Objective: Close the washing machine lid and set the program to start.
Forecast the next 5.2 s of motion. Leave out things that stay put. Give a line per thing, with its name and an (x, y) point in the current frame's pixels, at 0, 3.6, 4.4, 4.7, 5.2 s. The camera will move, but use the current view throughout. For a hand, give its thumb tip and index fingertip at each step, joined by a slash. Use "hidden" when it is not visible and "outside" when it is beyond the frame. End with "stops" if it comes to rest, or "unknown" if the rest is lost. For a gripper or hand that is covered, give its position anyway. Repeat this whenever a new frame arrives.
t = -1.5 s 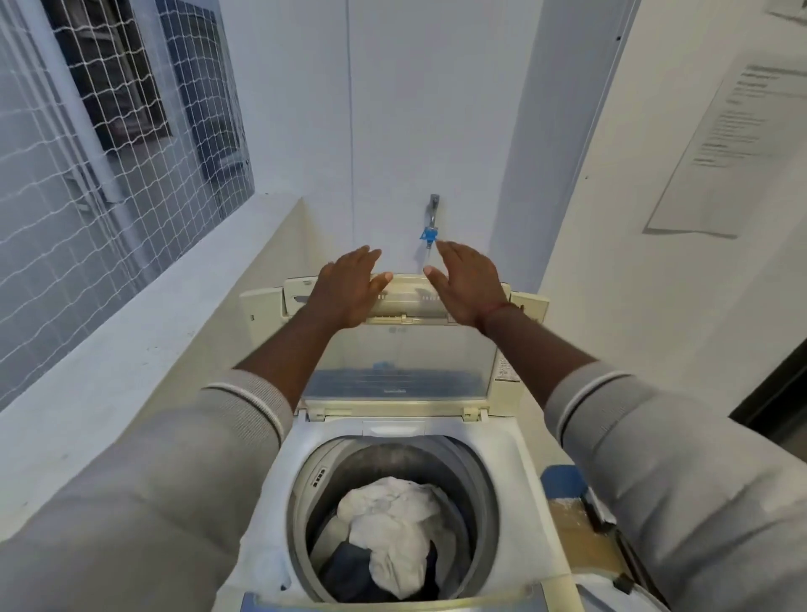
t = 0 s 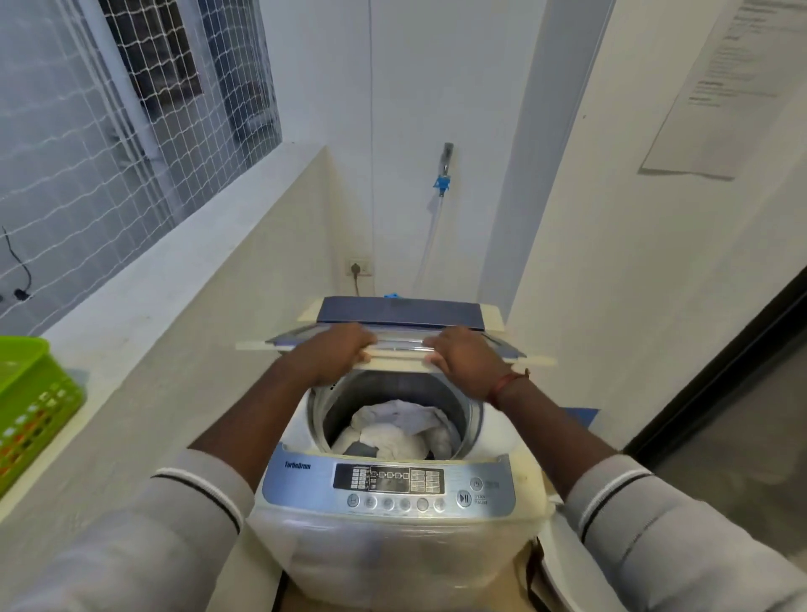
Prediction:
blue washing machine lid with clear window: (396, 344) hidden (393, 390) stops

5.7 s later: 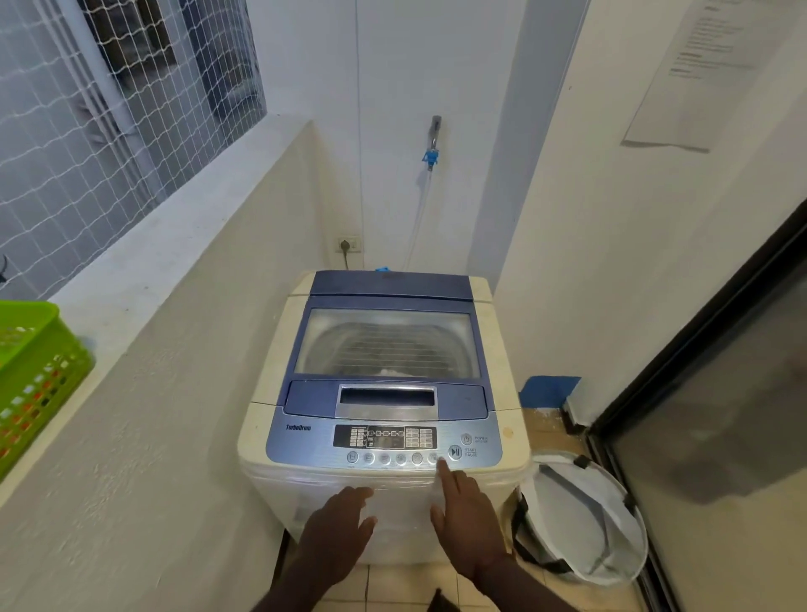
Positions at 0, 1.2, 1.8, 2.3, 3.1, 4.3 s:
left hand: (378, 514)/(374, 485) (329, 551)/(330, 477) (331, 554)/(332, 478) (328, 542)/(323, 492) (329, 555)/(323, 498) (328, 550)/(323, 495)
right hand: (433, 500)/(445, 452) (457, 505)/(460, 453) (449, 501)/(459, 446) (463, 491)/(467, 437) (453, 506)/(469, 445) (461, 490)/(475, 443)

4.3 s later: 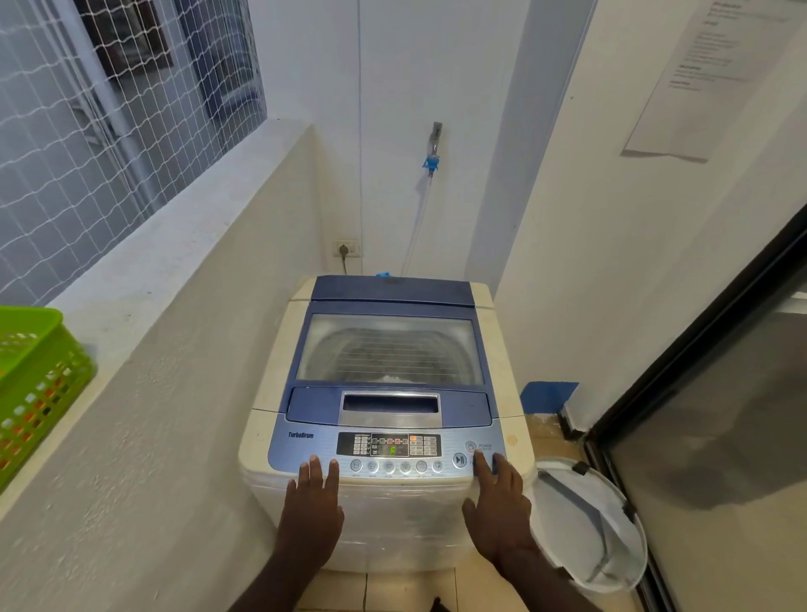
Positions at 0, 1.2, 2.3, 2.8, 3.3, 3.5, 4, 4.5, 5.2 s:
right hand: (466, 499)/(479, 451) (458, 511)/(482, 455) (459, 514)/(481, 457) (461, 517)/(481, 457) (455, 508)/(476, 455) (416, 499)/(419, 441) (384, 519)/(374, 463) (372, 543)/(371, 459) (453, 543)/(451, 497)

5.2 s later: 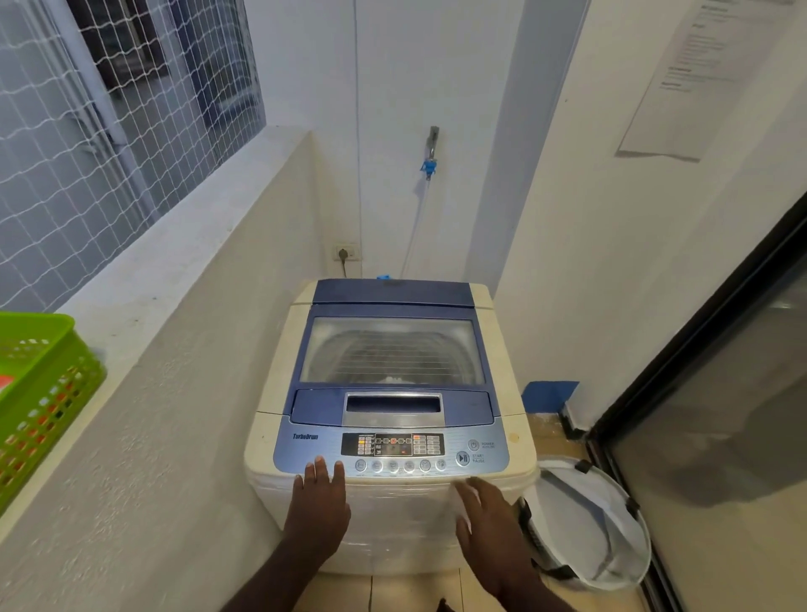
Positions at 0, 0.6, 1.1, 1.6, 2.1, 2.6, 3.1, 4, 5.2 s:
left hand: (339, 553)/(328, 503) (344, 514)/(334, 472) (338, 557)/(328, 509) (338, 565)/(330, 510) (339, 567)/(330, 512) (347, 563)/(331, 512) (348, 560)/(332, 511) (351, 507)/(338, 466) (347, 457)/(331, 450)
right hand: (457, 540)/(454, 494) (450, 500)/(466, 451) (462, 504)/(463, 452) (454, 514)/(470, 450) (451, 512)/(469, 452) (452, 510)/(470, 452) (453, 508)/(471, 452) (463, 482)/(477, 435) (458, 470)/(467, 449)

